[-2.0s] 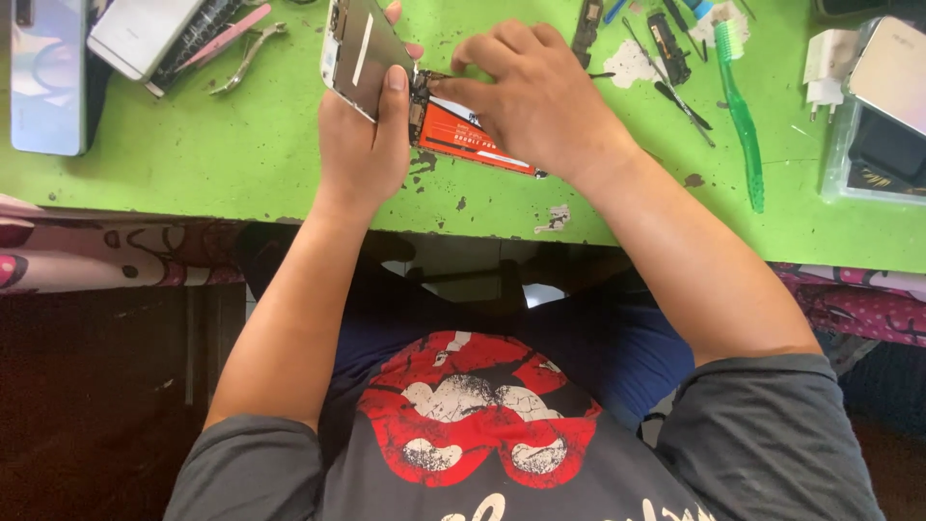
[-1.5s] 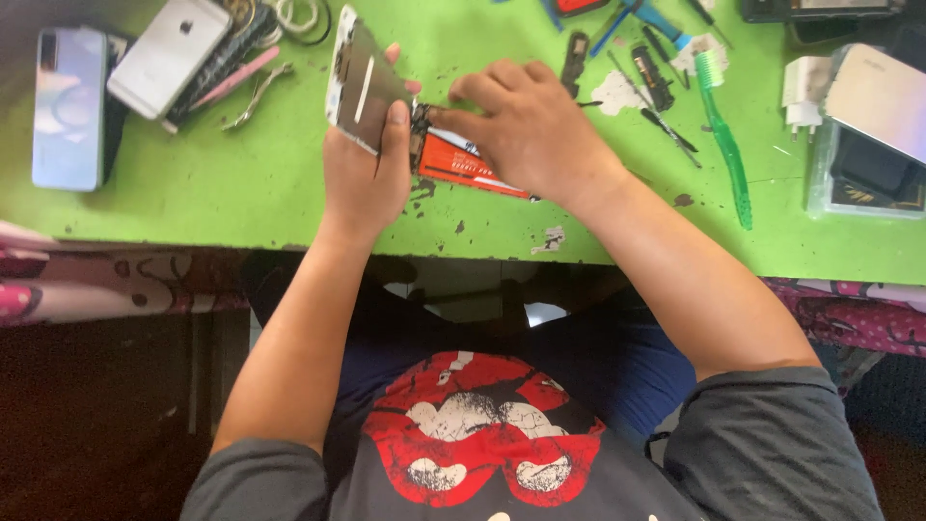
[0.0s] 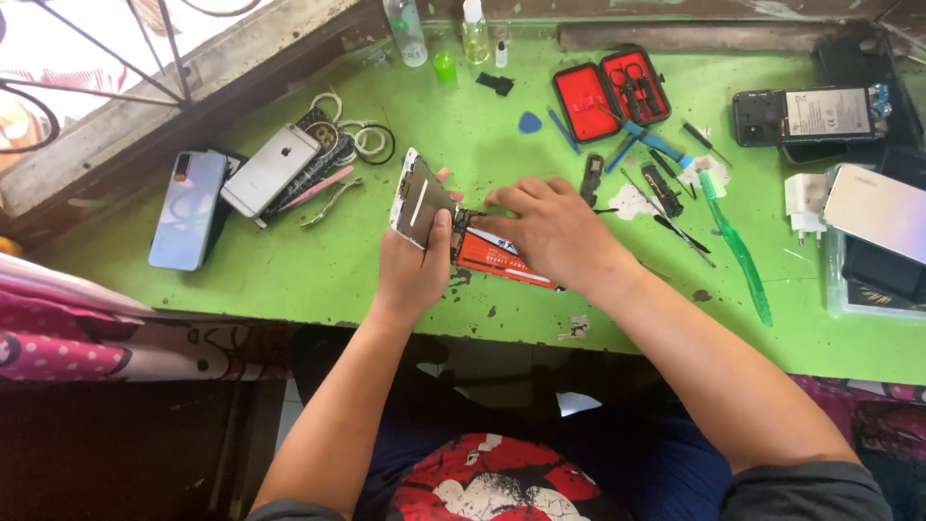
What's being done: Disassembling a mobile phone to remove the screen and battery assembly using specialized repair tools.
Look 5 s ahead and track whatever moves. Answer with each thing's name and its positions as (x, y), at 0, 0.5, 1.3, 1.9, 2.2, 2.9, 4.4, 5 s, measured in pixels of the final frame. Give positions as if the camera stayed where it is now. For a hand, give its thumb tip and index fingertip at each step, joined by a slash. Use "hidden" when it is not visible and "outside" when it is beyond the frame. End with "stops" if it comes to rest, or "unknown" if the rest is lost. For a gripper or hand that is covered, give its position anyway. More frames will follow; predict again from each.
green toothbrush: (735, 245) (735, 245) (736, 238) (514, 264) (511, 255) (523, 249) (514, 256) (503, 268)
left hand: (439, 214)/(446, 177) (438, 216)/(447, 179) (440, 222)/(443, 180) (473, 269)/(442, 177) stops
right hand: (513, 226)/(480, 229) (518, 222)/(480, 223) (750, 260)/(775, 247) (534, 292)/(524, 267) (541, 283)/(524, 267) (541, 274)/(536, 268) (538, 276)/(531, 273) (529, 284)/(518, 285)

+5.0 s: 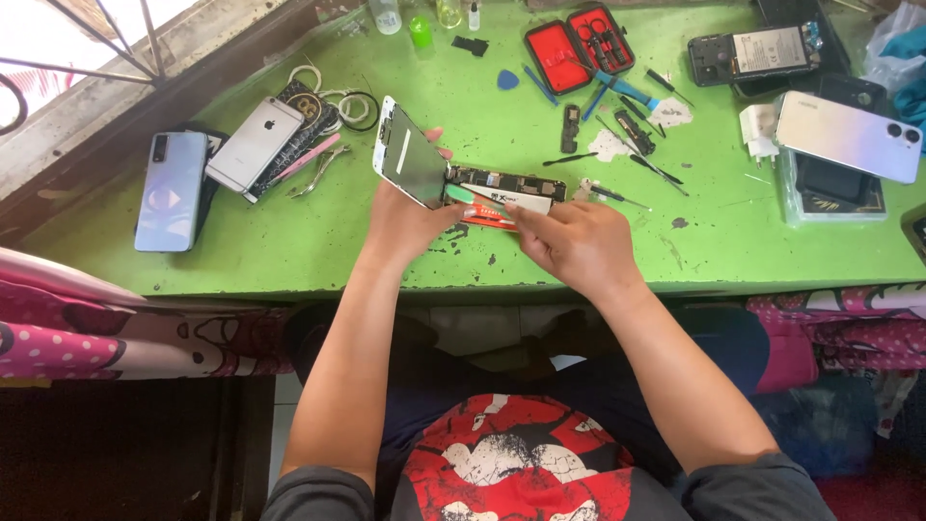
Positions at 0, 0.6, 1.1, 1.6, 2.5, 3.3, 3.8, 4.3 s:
green toothbrush: (502, 208) (551, 193) (571, 213) (588, 228) (539, 236) (493, 205) (705, 173) (689, 176)
right hand: (528, 221)/(517, 224) (565, 215)/(561, 208) (574, 245)/(573, 232) (599, 257)/(594, 244) (563, 273)/(562, 264) (514, 232)/(502, 211) (717, 200)/(719, 180) (496, 199)/(477, 177)

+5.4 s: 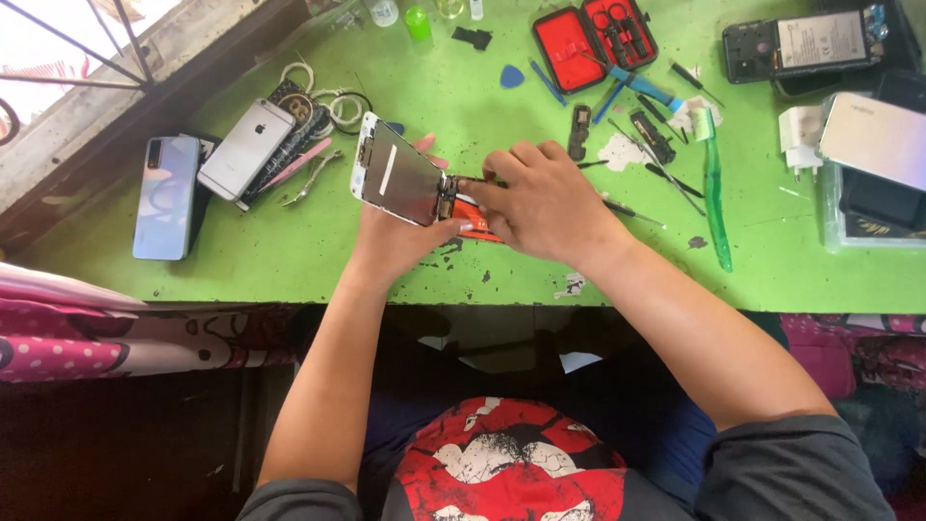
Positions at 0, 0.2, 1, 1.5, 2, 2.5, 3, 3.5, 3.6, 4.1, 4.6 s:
opened phone with white screen and orange battery: (446, 195) (447, 197) (443, 194) (449, 199) (436, 197) (441, 201) (440, 163) (428, 180) stops
small black precision screwdriver: (628, 211) (628, 211) (628, 211) (628, 211) (628, 211) (628, 211) (628, 211) (628, 211) (628, 211) (618, 199) (573, 165)
left hand: (471, 231)/(438, 159) (472, 231)/(438, 153) (461, 212)/(430, 146) (433, 193)/(449, 166) (416, 166)/(440, 151) (352, 172)/(431, 122) (340, 134)/(427, 87) (335, 144)/(421, 103) (338, 141)/(426, 100) stops
right hand: (484, 205)/(475, 194) (489, 209)/(474, 195) (494, 201)/(462, 173) (499, 253)/(506, 178) (491, 263)/(521, 208) (482, 277)/(521, 225) (489, 241)/(526, 196) (641, 90)/(665, 64) (635, 91)/(665, 61) (614, 199)/(617, 202) (573, 170)/(608, 138)

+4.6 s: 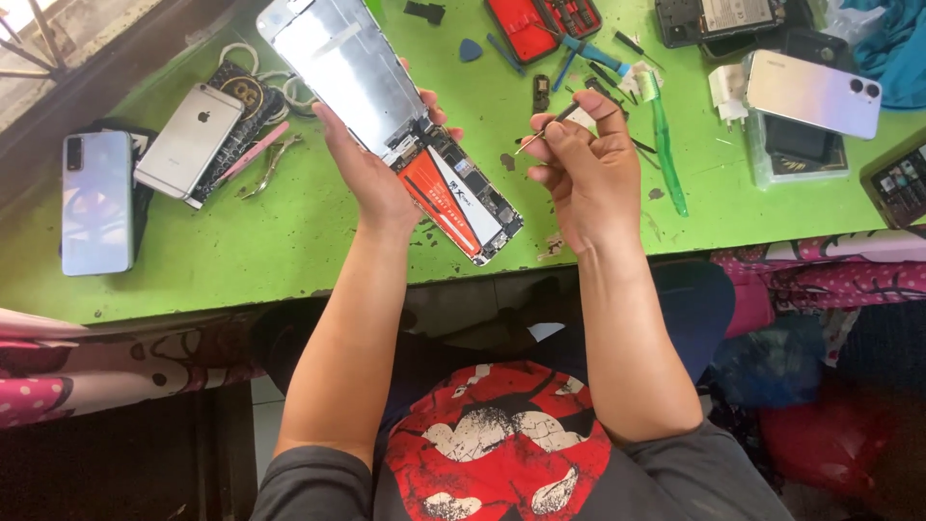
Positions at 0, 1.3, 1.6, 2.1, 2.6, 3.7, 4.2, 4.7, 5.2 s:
small black precision screwdriver: (547, 129) (472, 109) (470, 110) (455, 107) hidden hidden hidden hidden (466, 115)
left hand: (317, 112)/(404, 71) (336, 115)/(403, 75) (334, 119)/(403, 76) (345, 118)/(367, 101) (340, 114)/(378, 90) (346, 114)/(379, 92) (352, 129)/(381, 98) (347, 121)/(390, 89) (336, 107)/(407, 79)
right hand: (553, 130)/(579, 99) (459, 117)/(477, 64) (457, 116)/(469, 67) (456, 113)/(437, 73) (441, 125)/(451, 103) (458, 121)/(473, 115) (444, 123)/(474, 119) (439, 128)/(461, 111) (446, 114)/(470, 106)

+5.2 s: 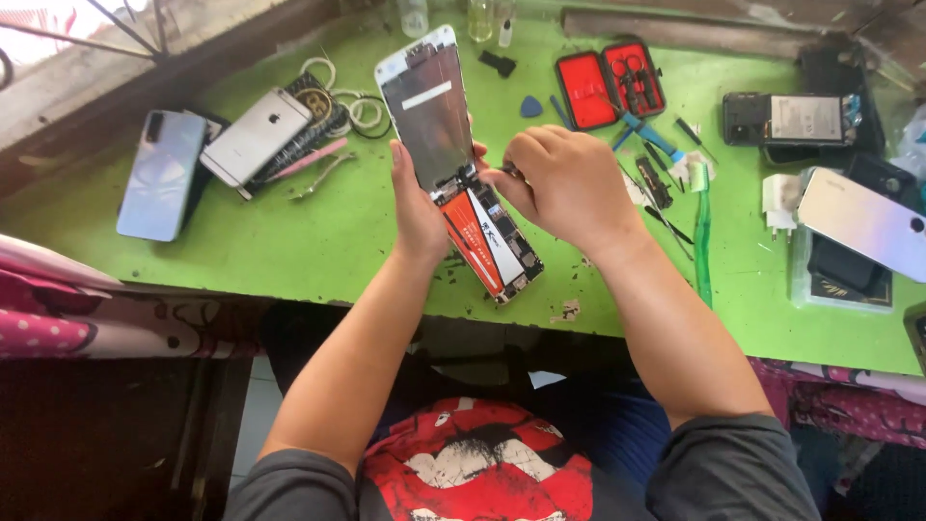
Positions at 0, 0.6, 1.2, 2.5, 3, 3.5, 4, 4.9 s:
small black precision screwdriver: (512, 172) (520, 148) (596, 82) (602, 88) (611, 84) (515, 141) (502, 153) (499, 156)
right hand: (493, 170)/(518, 167) (512, 158)/(519, 118) (587, 98)/(591, 96) (602, 100)/(593, 57) (604, 97)/(601, 54) (504, 154)/(511, 111) (491, 163)/(491, 128) (496, 167)/(484, 139)

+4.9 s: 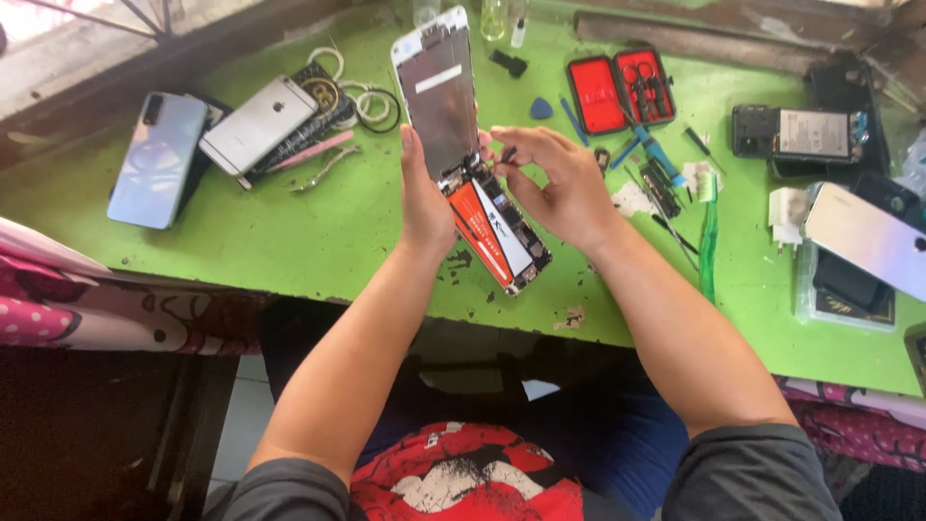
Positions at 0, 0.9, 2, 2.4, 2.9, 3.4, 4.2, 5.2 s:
small black precision screwdriver: (506, 156) hidden (513, 172) (515, 174) (518, 176) (520, 178) hidden (545, 158)
left hand: (400, 141)/(462, 123) (399, 135)/(479, 138) (414, 142)/(477, 140) (416, 142)/(478, 139) (416, 142)/(481, 141) (417, 137)/(477, 138) stops
right hand: (502, 168)/(492, 138) (484, 179)/(512, 178) (508, 176)/(508, 166) (510, 177)/(524, 178) (520, 181)/(530, 179) (521, 182)/(526, 179) (511, 183)/(522, 174) (524, 152)/(527, 164)

